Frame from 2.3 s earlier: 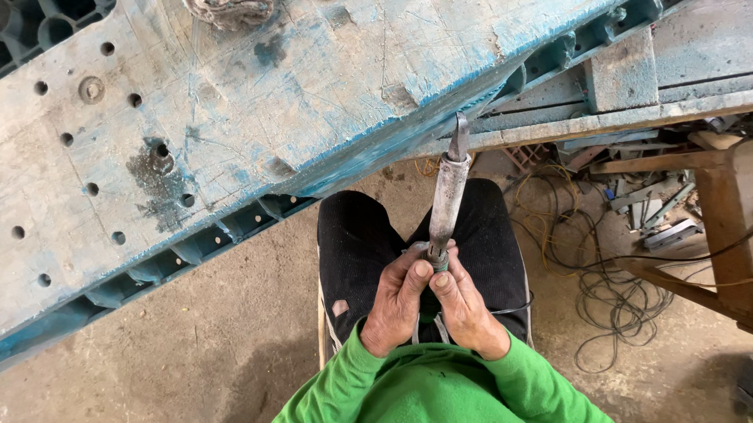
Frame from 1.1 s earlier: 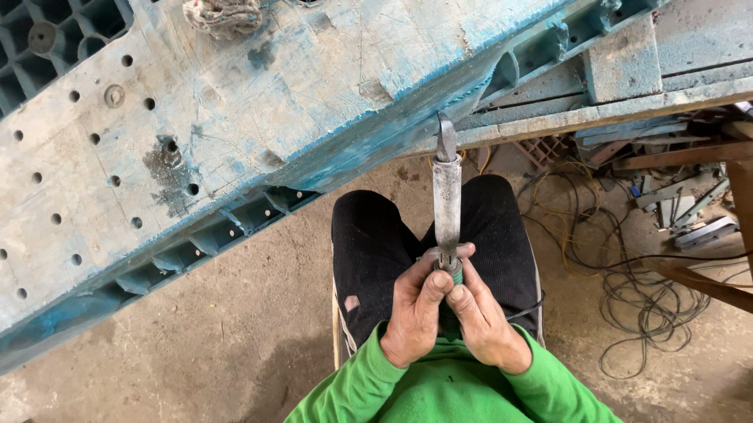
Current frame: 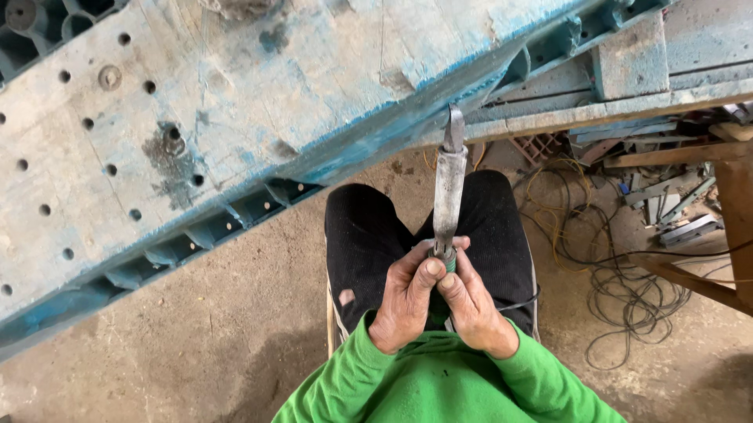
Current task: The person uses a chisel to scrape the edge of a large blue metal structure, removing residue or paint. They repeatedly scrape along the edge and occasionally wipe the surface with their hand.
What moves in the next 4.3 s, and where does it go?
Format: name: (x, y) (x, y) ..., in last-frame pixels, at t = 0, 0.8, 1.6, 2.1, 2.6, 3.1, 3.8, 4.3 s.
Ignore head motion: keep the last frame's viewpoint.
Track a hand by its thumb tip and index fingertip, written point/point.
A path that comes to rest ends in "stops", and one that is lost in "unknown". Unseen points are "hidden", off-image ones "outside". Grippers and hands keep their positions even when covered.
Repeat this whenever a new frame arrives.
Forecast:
chisel-tipped soldering iron with green handle: (446, 211) (448, 207) (445, 200) (439, 196) (430, 212) (437, 210) (490, 251) (486, 212)
left hand: (437, 263)/(459, 246) (450, 266)/(468, 249) (430, 251)/(445, 236) (420, 251)/(437, 234) (424, 257)/(443, 239) (432, 256)/(449, 238) (486, 300)/(520, 310) (493, 266)/(505, 243)
right hand: (446, 278)/(433, 247) (457, 277)/(437, 250) (443, 263)/(430, 233) (432, 259)/(421, 238) (431, 272)/(427, 236) (436, 272)/(422, 242) (524, 361)/(473, 332) (488, 290)/(504, 237)

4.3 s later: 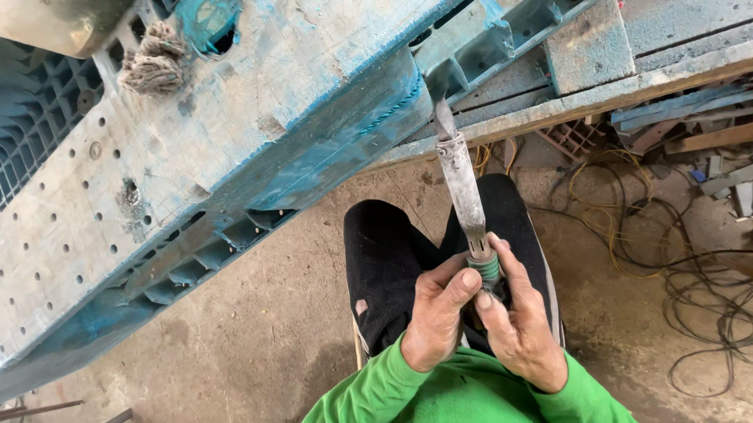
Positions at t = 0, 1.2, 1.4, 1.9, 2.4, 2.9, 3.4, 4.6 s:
chisel-tipped soldering iron with green handle: (472, 219) (458, 208) (447, 213) (446, 213) (449, 210) (452, 213) (490, 209) (505, 210)
left hand: (474, 270)/(496, 247) (448, 265)/(473, 259) (441, 257)/(472, 252) (444, 249)/(473, 235) (446, 250)/(471, 234) (453, 258)/(482, 244) (514, 257)/(533, 233) (540, 250)/(551, 235)
right hand: (484, 295)/(496, 241) (464, 284)/(480, 234) (460, 279)/(475, 233) (456, 271)/(473, 232) (454, 268)/(472, 227) (459, 281)/(475, 233) (524, 285)/(514, 227) (547, 278)/(533, 231)

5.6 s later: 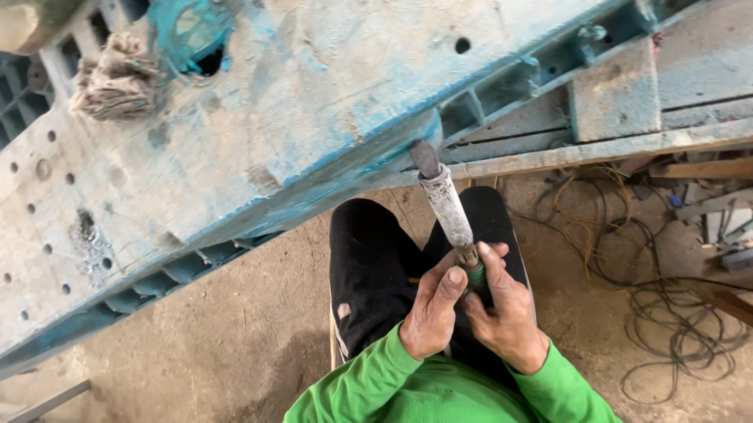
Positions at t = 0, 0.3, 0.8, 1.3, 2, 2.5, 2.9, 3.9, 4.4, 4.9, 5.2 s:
chisel-tipped soldering iron with green handle: (455, 226) (447, 227) (444, 229) (438, 234) (439, 224) (443, 220) (445, 220) (456, 217) (484, 211) (466, 210) (460, 208)
left hand: (455, 274)/(495, 248) (446, 269)/(492, 244) (442, 266)/(489, 241) (439, 269)/(481, 248) (438, 257)/(478, 235) (438, 253)/(479, 234) (439, 255)/(481, 232) (448, 252)/(483, 228) (482, 266)/(509, 248) (464, 259)/(499, 227) (462, 254)/(498, 223)
right hand: (466, 290)/(483, 243) (467, 281)/(479, 241) (464, 279)/(476, 238) (462, 285)/(470, 240) (454, 269)/(469, 231) (452, 267)/(471, 229) (452, 266)/(472, 229) (460, 263)/(480, 223) (488, 275)/(511, 231) (482, 265)/(496, 223) (481, 259)/(493, 223)

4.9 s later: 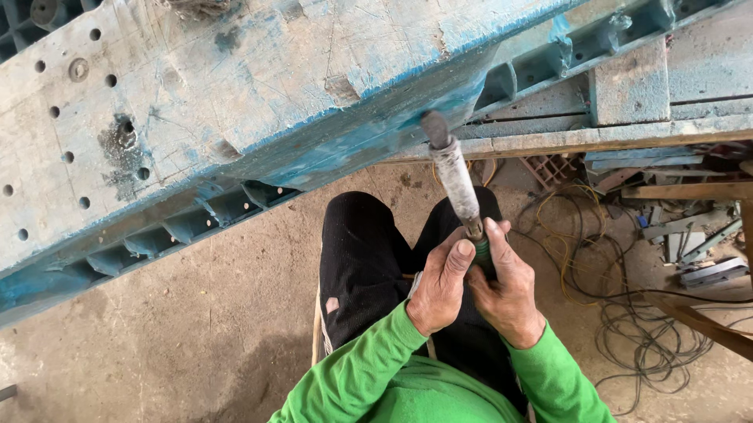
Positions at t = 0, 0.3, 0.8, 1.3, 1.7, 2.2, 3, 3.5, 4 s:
chisel-tipped soldering iron with green handle: (465, 204) (459, 202) (453, 204) (468, 198) (474, 197) (470, 205) (438, 270) (416, 263) (457, 248)
left hand: (467, 243)/(495, 221) (464, 239)/(495, 217) (456, 242)/(487, 219) (468, 231)/(496, 213) (471, 229)/(496, 217) (471, 248)/(486, 240) (449, 318)/(463, 276) (440, 312)/(456, 275) (453, 312)/(472, 280)
right hand: (472, 263)/(491, 220) (472, 257)/(489, 218) (468, 258)/(481, 217) (469, 249)/(493, 213) (467, 246)/(496, 210) (465, 269)/(488, 222) (464, 330)/(462, 279) (459, 317)/(455, 276) (473, 316)/(467, 284)

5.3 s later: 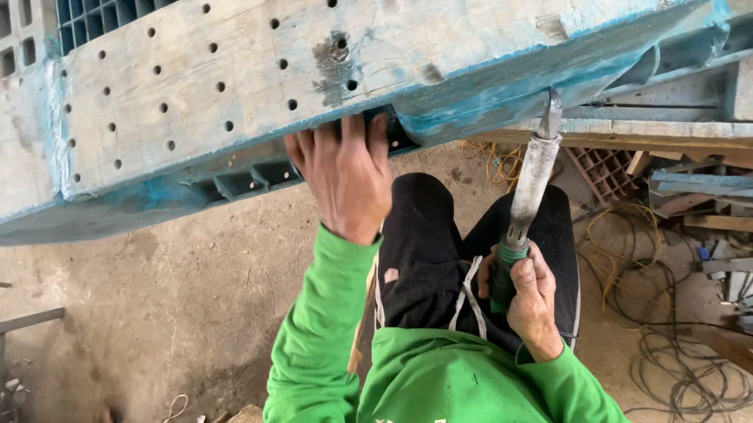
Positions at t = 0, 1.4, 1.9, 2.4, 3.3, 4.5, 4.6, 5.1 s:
chisel-tipped soldering iron with green handle: (525, 209) (506, 219) (507, 225) (501, 225) (486, 216) (492, 222) stops
left hand: (379, 114)/(357, 116) (444, 226)/(428, 199) (511, 279)/(529, 265) (500, 271)/(521, 259) (491, 260)/(509, 253) (491, 269)/(507, 259) (489, 270)/(507, 258) (478, 264)/(494, 256)
right hand: (524, 262)/(496, 250) (502, 278)/(478, 273) (501, 287)/(489, 265) (501, 284)/(480, 267) (486, 274)/(466, 252) (495, 279)/(471, 267) (495, 278)/(467, 270) (490, 269)/(467, 255)

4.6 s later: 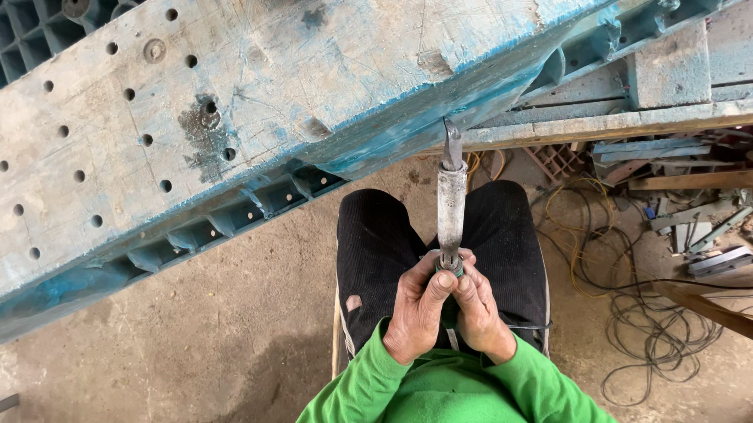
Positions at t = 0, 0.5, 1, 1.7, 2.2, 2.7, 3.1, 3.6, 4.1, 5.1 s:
chisel-tipped soldering iron with green handle: (451, 223) (454, 221) (465, 205) (479, 198) (452, 231) (445, 228) (443, 226) (442, 227) (442, 228) (443, 237)
left hand: (450, 276)/(468, 259) (439, 270)/(456, 258) (430, 263)/(445, 248) (449, 258)/(461, 252) (448, 288)/(465, 271) (440, 283)/(457, 266) (436, 281)/(454, 265) (435, 280)/(454, 265) (437, 281)/(456, 265) (442, 290)/(460, 278)
right hand: (461, 279)/(435, 273) (456, 270)/(434, 258) (466, 258)/(436, 242) (486, 248)/(460, 242) (462, 291)/(438, 276) (456, 284)/(430, 275) (453, 283)/(427, 274) (451, 284)/(427, 270) (453, 286)/(428, 274) (459, 293)/(433, 281)

